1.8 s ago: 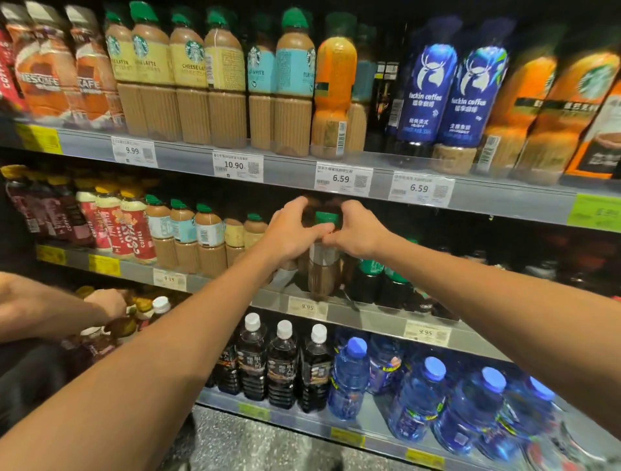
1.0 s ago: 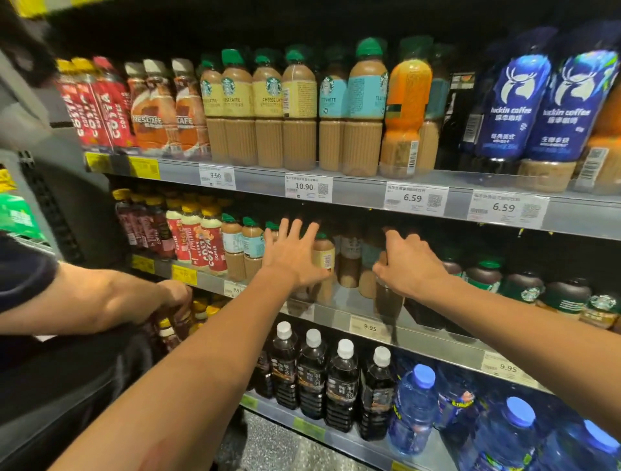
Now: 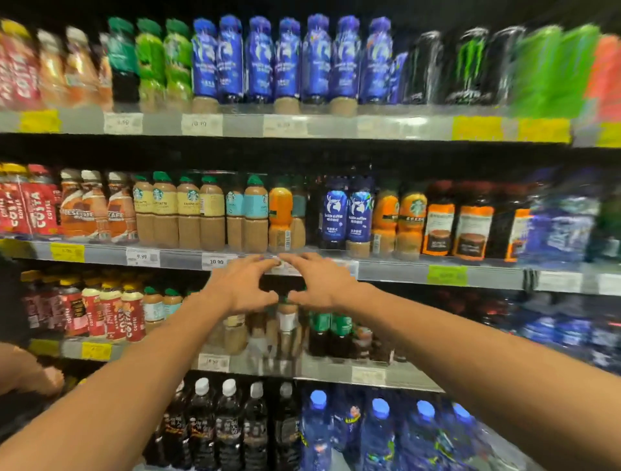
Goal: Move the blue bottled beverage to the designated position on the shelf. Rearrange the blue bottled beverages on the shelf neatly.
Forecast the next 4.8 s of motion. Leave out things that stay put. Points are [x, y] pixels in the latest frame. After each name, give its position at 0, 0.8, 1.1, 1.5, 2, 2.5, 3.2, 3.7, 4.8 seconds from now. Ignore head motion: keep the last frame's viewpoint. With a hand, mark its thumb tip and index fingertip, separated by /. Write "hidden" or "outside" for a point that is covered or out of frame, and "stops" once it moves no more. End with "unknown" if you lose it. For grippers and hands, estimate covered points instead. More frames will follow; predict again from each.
left hand: [278, 294]/[280, 258] [505, 126]/[488, 63] [588, 77]/[551, 5] [414, 130]/[407, 61] [409, 126]/[402, 72] [390, 84]/[381, 65] [358, 8]/outside outside [277, 7]/outside
right hand: [286, 295]/[281, 252] [592, 133]/[590, 49] outside outside [540, 97]/[545, 46] [407, 55]/[407, 26] outside/[355, 3] outside [352, 28]/[356, 24]

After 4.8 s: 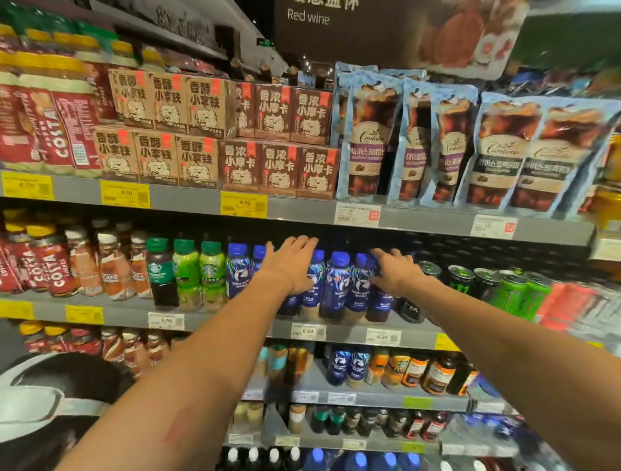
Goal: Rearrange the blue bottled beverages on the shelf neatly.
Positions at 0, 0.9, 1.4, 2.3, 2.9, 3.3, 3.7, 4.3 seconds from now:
blue Luckin bottle with dark coffee: [381, 294] [402, 292] [412, 290] [363, 288] [363, 290] [360, 288] [369, 292] [376, 293]
blue Luckin latte bottle with tan base: [359, 288] [362, 288] [377, 288] [381, 296] stops
blue Luckin bottle with dark coffee: [336, 286] [336, 286] [336, 286] [338, 287] [340, 287] [339, 284] [339, 284] [350, 295]
blue Luckin latte bottle with tan base: [312, 285] [312, 285] [312, 285] [312, 285] [312, 285] [313, 287] [319, 290] [424, 302]
left hand: [311, 280]/[313, 235] [370, 266]/[366, 250] [389, 272]/[379, 254] [343, 276]/[346, 253] [342, 274]/[346, 250] [317, 275]/[325, 255] [326, 275]/[329, 260] [421, 264]/[424, 263]
right hand: [370, 278]/[372, 249] [410, 279]/[404, 261] [420, 277]/[413, 257] [367, 266]/[361, 248] [365, 259]/[367, 248] [370, 264]/[364, 247] [364, 280]/[358, 257] [420, 287]/[416, 258]

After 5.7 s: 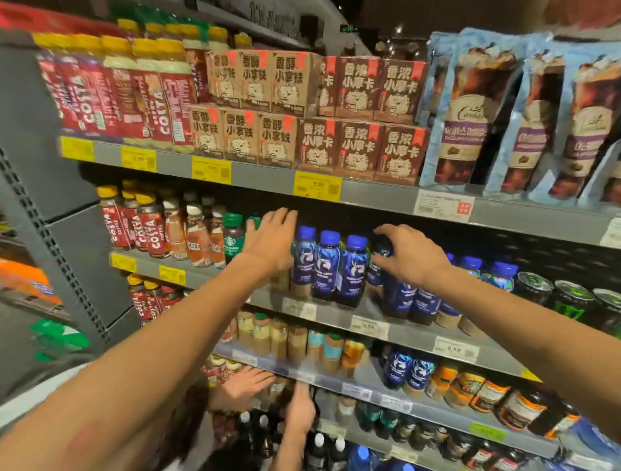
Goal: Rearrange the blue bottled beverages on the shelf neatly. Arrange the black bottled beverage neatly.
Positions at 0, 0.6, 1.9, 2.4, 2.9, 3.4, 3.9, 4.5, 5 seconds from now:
left hand: [290, 256]/[292, 208] [327, 252]/[325, 223] [330, 258]/[343, 224] [386, 263]/[388, 234] [508, 320]/[505, 299] [594, 388]/[584, 368] [605, 468]/[601, 437] [531, 469]/[528, 448] [454, 469]/[453, 458]
right hand: [371, 259]/[376, 229] [325, 244]/[334, 227] [377, 254]/[374, 241] [390, 258]/[391, 248] [521, 320]/[522, 315] [596, 380]/[590, 375] [617, 465]/[618, 433] [542, 465]/[542, 452] [457, 467]/[460, 463]

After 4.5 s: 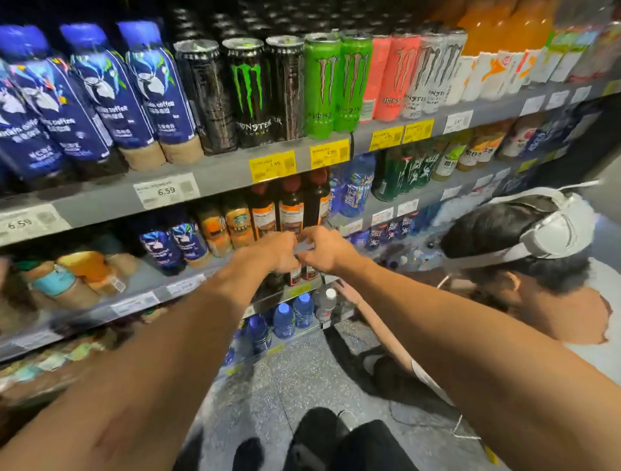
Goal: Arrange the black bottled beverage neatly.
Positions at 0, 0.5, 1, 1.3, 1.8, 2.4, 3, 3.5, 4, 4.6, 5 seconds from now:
left hand: [294, 261]/[293, 245] [266, 299]/[265, 292] [254, 321]/[254, 309] [251, 355]/[245, 332] [270, 375]/[258, 347] [260, 324]/[247, 298] [200, 326]/[180, 299] [183, 328]/[169, 302] [210, 312]/[204, 285] [197, 305]/[202, 283] [202, 295]/[204, 280]
right hand: [297, 252]/[300, 242] [267, 297]/[269, 292] [264, 309]/[258, 292] [277, 341]/[274, 310] [293, 362]/[289, 329] [284, 317]/[285, 288] [238, 304]/[230, 279] [236, 288]/[221, 273] [239, 286]/[223, 268] [240, 287]/[217, 270] [240, 287]/[214, 270]

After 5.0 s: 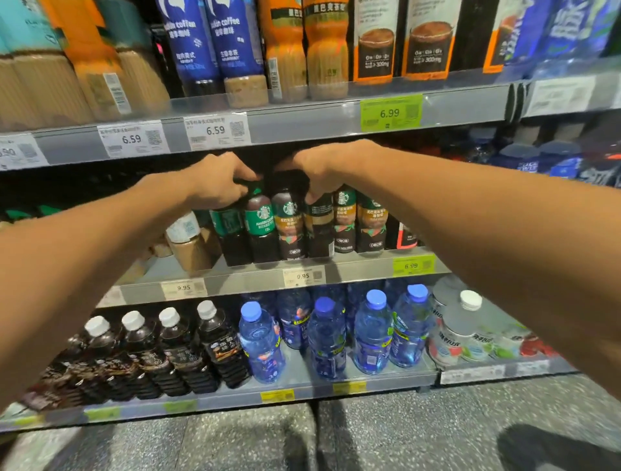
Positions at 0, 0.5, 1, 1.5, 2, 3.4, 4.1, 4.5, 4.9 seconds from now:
pair of black Starbucks coffee bottles: [305, 223] [305, 221] [323, 221] [406, 304] [432, 258] [367, 206] [358, 210] [358, 214] [357, 215]
pair of black Starbucks coffee bottles: [358, 221] [358, 221] [358, 221] [357, 214] [359, 219] [306, 224] stops
left hand: [246, 188]/[257, 175] [254, 192]/[256, 175] [265, 198]/[260, 176] [357, 212]/[344, 167] [382, 173]/[357, 173] [333, 179]/[317, 170] [331, 177]/[316, 168] [332, 175]/[310, 170] [331, 175]/[318, 158]
right hand: [309, 203]/[277, 167] [274, 187]/[288, 174] [305, 175]/[317, 156] [390, 266]/[381, 233] [425, 218]/[413, 192] [345, 161]/[368, 156] [341, 164]/[338, 148] [341, 178]/[346, 161] [345, 186]/[370, 186]

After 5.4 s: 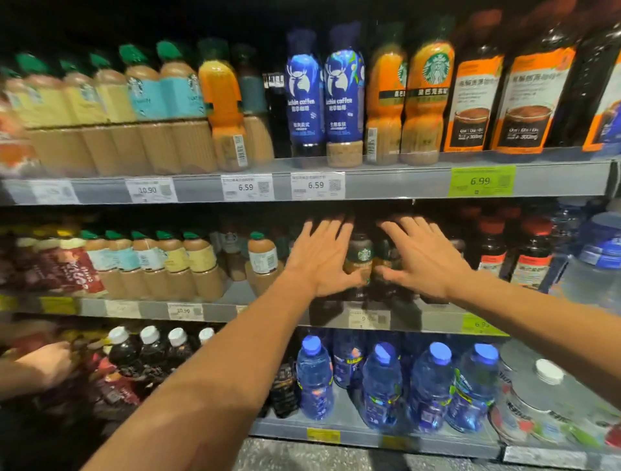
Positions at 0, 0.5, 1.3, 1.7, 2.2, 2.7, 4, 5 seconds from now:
dark Starbucks bottle with green label: [302, 255] [302, 255] [271, 264] [295, 266] [295, 272] [295, 272] hidden hidden
Starbucks latte bottle with pale blue label: [263, 262] [263, 262] [240, 263] [244, 263] [239, 265] [239, 266] [255, 278] hidden
Starbucks latte bottle with yellow label: [203, 265] [203, 265] [203, 265] [203, 265] [203, 265] [205, 271] [237, 271] hidden
Starbucks latte bottle with yellow label: [176, 264] [176, 264] [176, 264] [176, 264] [176, 264] hidden [181, 274] [248, 284]
left hand: [368, 268]/[350, 218] [243, 264]/[220, 219] [254, 253]/[229, 236] [261, 263]/[237, 242] [213, 255]/[180, 226] [204, 234]/[193, 224] [178, 238]/[164, 224] [238, 260]/[218, 220]
right hand: [379, 271]/[383, 223] [327, 257]/[334, 211] [263, 240]/[268, 221] [280, 236]/[288, 220] [265, 236]/[258, 206] [233, 242]/[240, 221] [211, 245]/[209, 229] [234, 261]/[228, 221]

